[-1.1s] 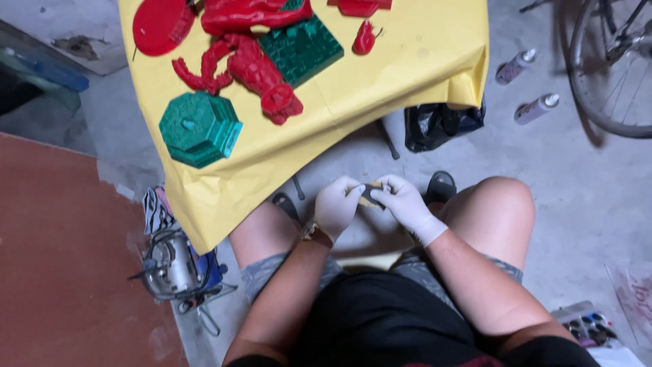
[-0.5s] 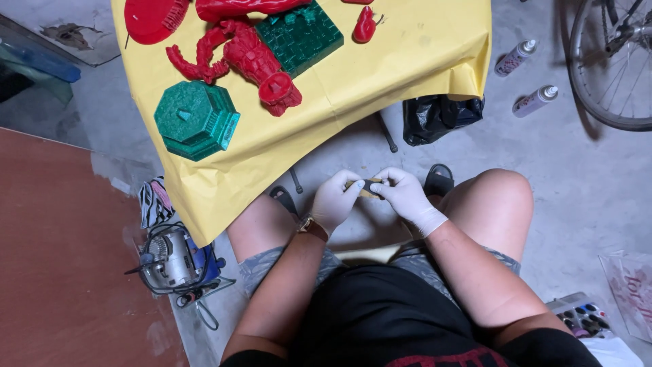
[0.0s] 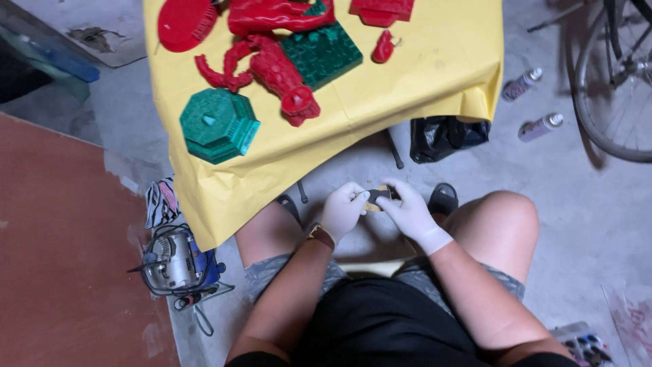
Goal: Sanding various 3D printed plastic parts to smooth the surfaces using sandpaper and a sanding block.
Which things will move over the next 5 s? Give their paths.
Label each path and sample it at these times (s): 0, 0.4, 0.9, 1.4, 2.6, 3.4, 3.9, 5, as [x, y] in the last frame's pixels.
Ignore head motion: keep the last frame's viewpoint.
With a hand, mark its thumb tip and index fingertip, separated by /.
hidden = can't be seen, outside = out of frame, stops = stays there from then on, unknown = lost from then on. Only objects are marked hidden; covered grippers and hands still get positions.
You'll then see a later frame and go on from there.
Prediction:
dark gray sandpaper piece: [377, 199] [367, 194] [381, 195] [390, 184] [406, 175] [404, 175] [405, 169] [384, 188]
green octagonal 3D printed base: [218, 124] [218, 124] [218, 124] [218, 124] [362, 213] [379, 205] [372, 193] [367, 196]
left hand: [365, 194]/[368, 195] [359, 177]/[370, 193] [373, 191]/[374, 193] [363, 195]/[360, 179] [374, 233]/[349, 176] [352, 190]/[351, 176] [353, 177]/[367, 179] [347, 180]/[360, 186]
right hand: [379, 201]/[382, 180] [380, 200]/[374, 195] [382, 196]/[382, 179] [397, 183]/[396, 177] [407, 172]/[410, 171] [405, 174]/[405, 171] [411, 173]/[408, 157] [392, 191]/[381, 180]

